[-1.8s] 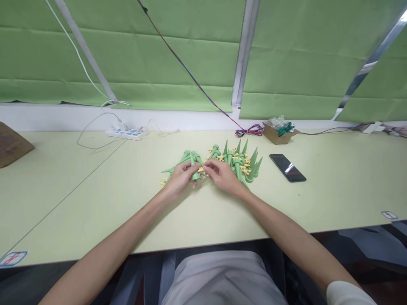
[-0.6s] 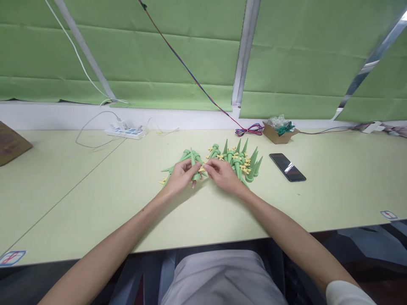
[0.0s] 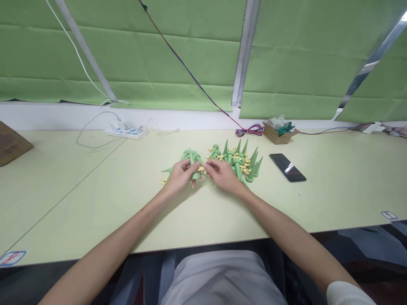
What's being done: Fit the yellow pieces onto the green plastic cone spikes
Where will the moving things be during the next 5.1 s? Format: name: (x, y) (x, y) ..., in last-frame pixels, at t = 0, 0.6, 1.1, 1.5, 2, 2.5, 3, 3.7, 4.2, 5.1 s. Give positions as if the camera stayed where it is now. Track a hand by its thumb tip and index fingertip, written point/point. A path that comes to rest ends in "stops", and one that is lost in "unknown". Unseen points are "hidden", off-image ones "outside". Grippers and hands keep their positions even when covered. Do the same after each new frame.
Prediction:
right hand: (204, 165)/(206, 172) (202, 170)/(203, 175) stops

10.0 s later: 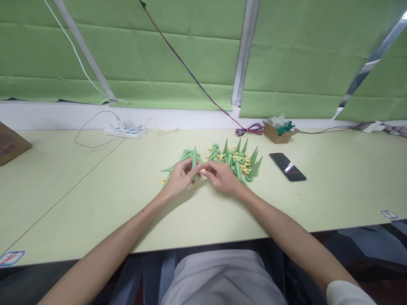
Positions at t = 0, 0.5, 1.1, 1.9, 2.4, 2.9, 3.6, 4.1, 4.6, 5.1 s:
green plastic cone spike: (195, 166) (195, 165) (195, 165) (201, 172) (207, 168) (214, 168) (222, 172) stops
small yellow plastic valve piece: (203, 170) (203, 170) (203, 170) hidden hidden hidden (216, 176) stops
left hand: (205, 164)/(202, 171) (204, 165)/(201, 171) (204, 163)/(199, 173) (210, 172)/(203, 182) (210, 173)/(208, 172) (209, 178)/(211, 173) (211, 181)/(213, 180) (212, 182)/(213, 183) (212, 182)/(211, 187) (218, 197)/(211, 202)
right hand: (202, 172)/(204, 176) (203, 172)/(204, 176) (202, 172)/(204, 177) (206, 163)/(213, 172) (213, 156)/(213, 162) (221, 152)/(219, 157) (221, 151)/(220, 158) (220, 155)/(219, 158) (220, 152)/(221, 148) (208, 165)/(208, 171)

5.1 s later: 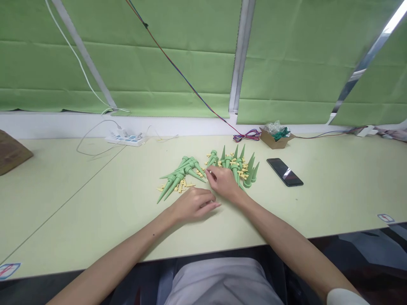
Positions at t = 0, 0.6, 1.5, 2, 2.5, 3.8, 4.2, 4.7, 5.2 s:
green plastic cone spike: hidden hidden hidden hidden hidden (192, 156) (196, 170) (197, 176) (197, 183)
left hand: (217, 204)/(210, 208) (206, 166)/(205, 165) (209, 168)/(208, 165) (195, 164)/(198, 164) (195, 169)/(202, 166) (192, 158)/(193, 158) (200, 175)/(191, 179) (204, 180)/(196, 183) (200, 169)/(198, 184)
right hand: (207, 171)/(207, 177) (190, 204)/(194, 208) (187, 208)/(193, 212) (188, 206)/(194, 209) (188, 206)/(195, 209) (188, 205)/(193, 208) (189, 204)/(195, 208) stops

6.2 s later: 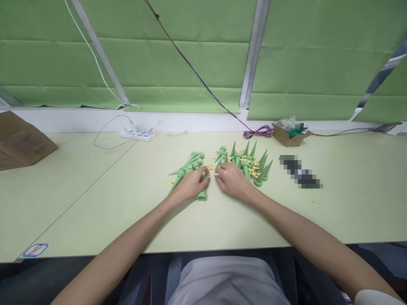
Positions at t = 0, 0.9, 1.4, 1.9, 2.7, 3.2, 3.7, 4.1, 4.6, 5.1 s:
green plastic cone spike: (202, 192) (202, 192) (202, 192) (202, 192) (202, 192) (202, 192) (202, 192) (202, 192) (200, 191) (204, 179)
left hand: (209, 178)/(209, 178) (205, 173)/(207, 176) (207, 173)/(209, 176) (212, 178)/(213, 179) (210, 166)/(211, 174) (210, 167)/(209, 176) (207, 167)/(204, 171) (210, 178)/(202, 183) (207, 178)/(200, 184) (208, 165)/(202, 172)
right hand: (217, 176)/(218, 177) (222, 176)/(216, 176) (214, 173)/(209, 172) (217, 167)/(216, 168) (217, 167)/(214, 172) (219, 166)/(219, 173) (219, 166)/(220, 172) (218, 167)/(219, 174) (217, 169)/(218, 175) (214, 174)/(215, 180)

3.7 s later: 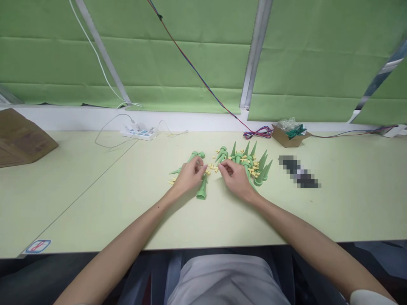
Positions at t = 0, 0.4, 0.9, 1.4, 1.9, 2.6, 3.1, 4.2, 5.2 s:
green plastic cone spike: (202, 190) (202, 190) (201, 190) (205, 178) (206, 180) (206, 180) (207, 180) (209, 175) (212, 170)
left hand: (207, 166)/(204, 170) (210, 178)/(202, 182) (207, 177)/(200, 183) (208, 165)/(202, 172) (212, 166)/(204, 172) (213, 165)/(203, 170) (212, 165)/(203, 170) (206, 159)/(205, 171) (211, 160)/(207, 180)
right hand: (219, 166)/(220, 172) (219, 167)/(220, 173) (218, 168)/(219, 175) (214, 173)/(215, 179) (214, 175)/(215, 181) (214, 176)/(215, 183) (214, 176)/(215, 183) (216, 172)/(219, 179) (219, 168)/(219, 174)

